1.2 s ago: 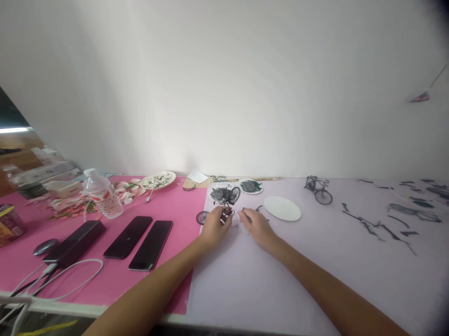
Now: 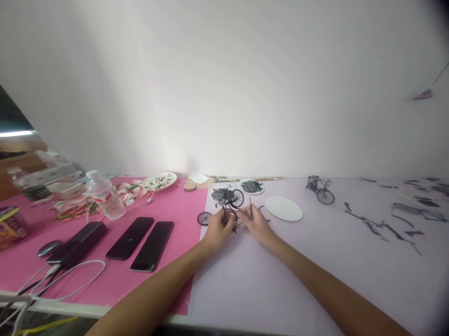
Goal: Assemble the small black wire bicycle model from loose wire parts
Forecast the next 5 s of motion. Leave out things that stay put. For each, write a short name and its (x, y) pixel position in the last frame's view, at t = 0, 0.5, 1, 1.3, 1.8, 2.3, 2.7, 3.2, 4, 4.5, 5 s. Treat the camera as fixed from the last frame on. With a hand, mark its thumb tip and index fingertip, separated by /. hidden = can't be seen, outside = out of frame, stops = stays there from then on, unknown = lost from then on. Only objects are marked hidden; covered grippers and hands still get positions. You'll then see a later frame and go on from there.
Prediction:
left hand: (234, 215)/(235, 216) (234, 214)/(235, 212) (223, 210)/(219, 213) (188, 227)/(181, 226) (165, 229)/(166, 232) (166, 227)/(165, 226) (188, 234)/(189, 221) (227, 230)/(225, 224) (245, 219)/(245, 218) (241, 215)/(240, 218) (236, 211)/(236, 216)

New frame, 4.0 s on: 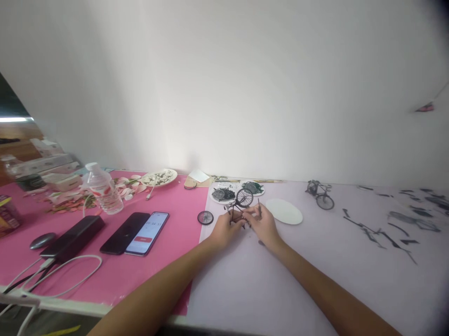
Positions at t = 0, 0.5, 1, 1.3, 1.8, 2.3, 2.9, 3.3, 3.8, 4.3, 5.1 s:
small thin screwdriver: (260, 208) (258, 210) (258, 209) (258, 209) (260, 207) (259, 216) (253, 215) (254, 209) stops
left hand: (247, 220)/(246, 219) (243, 216)/(241, 219) (238, 211)/(237, 216) (240, 213)/(237, 216) (239, 212)/(237, 211) (239, 213)/(236, 213) (239, 213)/(236, 214) (239, 214)/(236, 214) (240, 214)/(236, 215) (239, 215)/(237, 215) (240, 216)/(237, 219)
right hand: (245, 212)/(258, 217) (246, 211)/(257, 218) (247, 210)/(256, 216) (246, 211)/(255, 217) (252, 206)/(259, 213) (259, 233)/(265, 221) (256, 230)/(259, 225) (250, 214)/(259, 217) (249, 214)/(260, 218) (246, 217)/(258, 220) (244, 215)/(258, 218)

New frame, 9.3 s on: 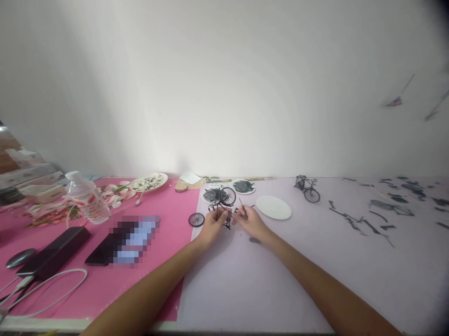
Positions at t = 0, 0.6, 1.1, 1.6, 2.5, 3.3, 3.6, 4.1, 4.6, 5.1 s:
partly assembled black bicycle model: (222, 205) (222, 206) (218, 202) (204, 196) (212, 200) (218, 204) (220, 205) stops
small thin screwdriver: (243, 207) (241, 209) (249, 219) (246, 213) (247, 207) (248, 208) (244, 210) stops
small black bicycle part: hidden hidden (238, 213) (238, 213) (238, 213) (231, 212) (228, 221) stops
left hand: (229, 210)/(231, 212) (228, 212)/(230, 210) (222, 208)/(225, 207) (209, 200)/(211, 201) (216, 203)/(217, 204) (223, 208)/(225, 208) (225, 210)/(227, 209) (230, 214)/(229, 216) (228, 212)/(228, 209) (228, 212)/(228, 209)
right hand: (232, 213)/(245, 215) (232, 213)/(242, 217) (257, 247)/(258, 226) (255, 230)/(259, 221) (243, 208)/(251, 212) (238, 210)/(240, 209) (234, 214)/(243, 217) (233, 215)/(233, 214) stops

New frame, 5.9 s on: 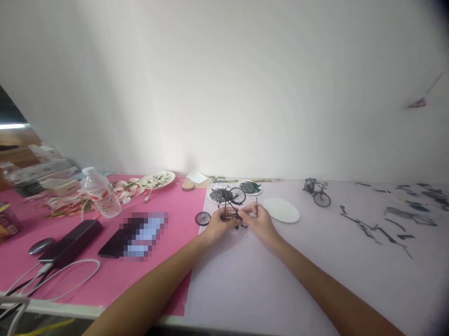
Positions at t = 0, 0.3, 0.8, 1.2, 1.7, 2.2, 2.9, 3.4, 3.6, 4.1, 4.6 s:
small thin screwdriver: (257, 207) (256, 209) (257, 209) (256, 209) (250, 210) (249, 212) (250, 214) (250, 212) (250, 212) (251, 211) (254, 208)
right hand: (241, 210)/(255, 214) (242, 210)/(254, 215) (244, 209)/(255, 215) (243, 210)/(256, 215) (246, 214)/(252, 218) (248, 216)/(250, 219) stops

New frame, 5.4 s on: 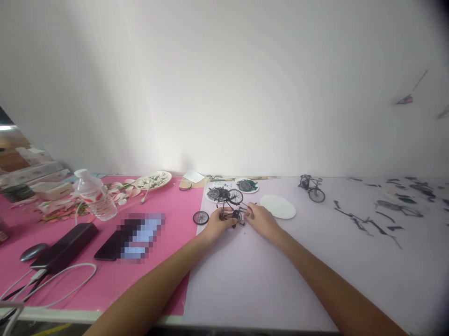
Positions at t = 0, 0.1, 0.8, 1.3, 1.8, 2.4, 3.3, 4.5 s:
right hand: (248, 216)/(252, 215) (248, 216)/(251, 215) (239, 212)/(246, 214) (237, 215)/(245, 215) (236, 214)/(250, 212) (236, 213)/(249, 211) (237, 214)/(248, 212) (249, 199)/(249, 211)

